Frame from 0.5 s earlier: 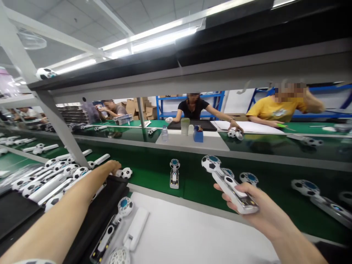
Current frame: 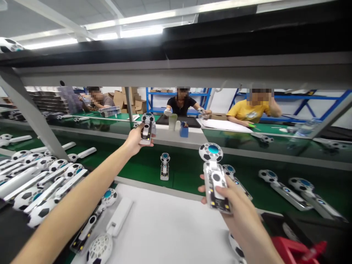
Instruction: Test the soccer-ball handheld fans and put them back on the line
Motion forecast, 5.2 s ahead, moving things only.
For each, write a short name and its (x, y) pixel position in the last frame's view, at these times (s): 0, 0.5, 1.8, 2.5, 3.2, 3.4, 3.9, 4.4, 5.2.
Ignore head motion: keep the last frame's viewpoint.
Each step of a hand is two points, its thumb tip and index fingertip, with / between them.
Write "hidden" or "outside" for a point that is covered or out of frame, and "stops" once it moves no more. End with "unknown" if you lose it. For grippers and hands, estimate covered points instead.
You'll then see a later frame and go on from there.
soccer-ball handheld fan: (215, 178) (229, 187) (206, 187) (203, 186) (204, 211) (204, 208) hidden hidden (208, 174)
soccer-ball handheld fan: (147, 130) (176, 189) (170, 182) (168, 183) (154, 191) (158, 199) hidden hidden (156, 168)
left hand: (145, 125)/(151, 130) (179, 206)/(180, 180) (179, 212)/(178, 179) (175, 201)/(177, 183) (169, 186)/(168, 188) (164, 185)/(162, 186) unknown
right hand: (214, 183)/(207, 173) (210, 201)/(212, 169) (201, 211)/(203, 175) (201, 200)/(204, 172) (194, 198)/(196, 194) (199, 195)/(197, 191) unknown

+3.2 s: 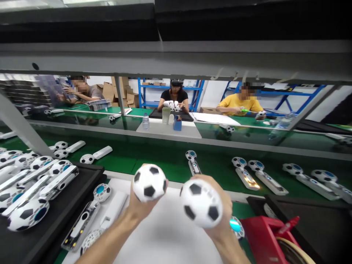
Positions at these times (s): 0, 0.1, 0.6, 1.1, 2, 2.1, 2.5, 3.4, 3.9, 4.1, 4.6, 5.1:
soccer-ball handheld fan: (201, 199) (200, 196) hidden hidden (243, 164) stops
soccer-ball handheld fan: (149, 183) (153, 190) hidden hidden (151, 161) (171, 166) stops
soccer-ball handheld fan: (96, 155) (96, 155) (96, 155) (96, 155) (96, 155) (96, 155) (115, 162) (228, 166) (251, 171) (260, 174) (289, 184) (259, 178)
soccer-ball handheld fan: (69, 150) (69, 150) (69, 150) (69, 150) (69, 150) (69, 150) (69, 150) (107, 147) (122, 144) (125, 155) (147, 149) (207, 174)

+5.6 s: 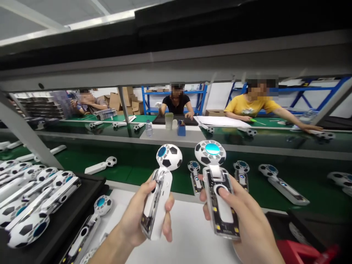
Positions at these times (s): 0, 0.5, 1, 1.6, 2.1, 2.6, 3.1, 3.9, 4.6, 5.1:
soccer-ball handheld fan: (218, 189) (204, 186) (202, 183) (202, 185) (212, 176) (197, 189) (199, 189) (200, 189) (233, 224) (202, 182)
soccer-ball handheld fan: (161, 191) (144, 183) (146, 186) (152, 183) (160, 173) (154, 183) (159, 182) (152, 180) (118, 195) hidden
left hand: (155, 177)/(164, 200) (152, 174)/(159, 181) (150, 198)/(171, 194) (157, 202)/(171, 183) (165, 200)/(155, 175) (161, 200)/(173, 185) (171, 203)/(170, 177) (164, 196)/(167, 178) (141, 178)/(140, 181) unknown
right hand: (216, 182)/(206, 171) (203, 191)/(197, 173) (199, 189)/(199, 171) (201, 200)/(198, 169) (197, 196)/(220, 167) (196, 204)/(195, 170) (198, 199)/(197, 169) (198, 199)/(199, 170) (209, 213)/(203, 207) unknown

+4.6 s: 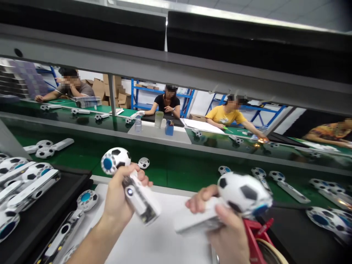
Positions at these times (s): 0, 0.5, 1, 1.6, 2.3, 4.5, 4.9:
soccer-ball handheld fan: (223, 205) (195, 179) (181, 166) (241, 179) stops
soccer-ball handheld fan: (131, 185) hidden hidden (117, 172) (121, 172) (181, 172) (181, 172)
soccer-ball handheld fan: (141, 164) (141, 164) (141, 164) (141, 164) (141, 164) (212, 166) (215, 170)
soccer-ball handheld fan: (55, 148) (55, 148) (55, 148) (55, 148) (55, 148) (110, 155) (108, 166)

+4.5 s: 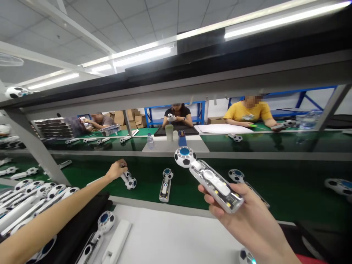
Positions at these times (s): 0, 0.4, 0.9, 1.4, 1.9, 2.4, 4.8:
soccer-ball handheld fan: (208, 180) (209, 184) (217, 197) (206, 191) (188, 193) (190, 193) (229, 232)
soccer-ball handheld fan: (127, 176) (124, 187) (142, 175) (153, 198) (153, 199) (153, 198) hidden
left hand: (129, 166)/(128, 164) (128, 186)/(129, 185) (133, 183)/(145, 173) (154, 221)/(155, 185) (155, 231)/(161, 195) (155, 216)/(160, 194) unknown
right hand: (223, 182)/(209, 178) (215, 187)/(203, 185) (233, 204)/(214, 199) (201, 208)/(198, 180) (184, 213)/(194, 177) (188, 207)/(195, 177) (209, 222)/(207, 195)

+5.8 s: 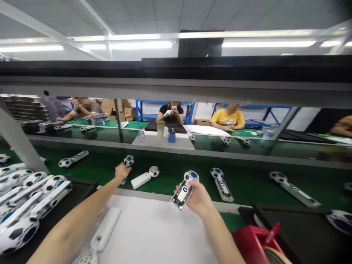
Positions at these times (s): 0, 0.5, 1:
soccer-ball handheld fan: (190, 181) (181, 173) (185, 191)
left hand: (133, 163)/(130, 161) (179, 190)/(178, 171) (183, 227)/(177, 177)

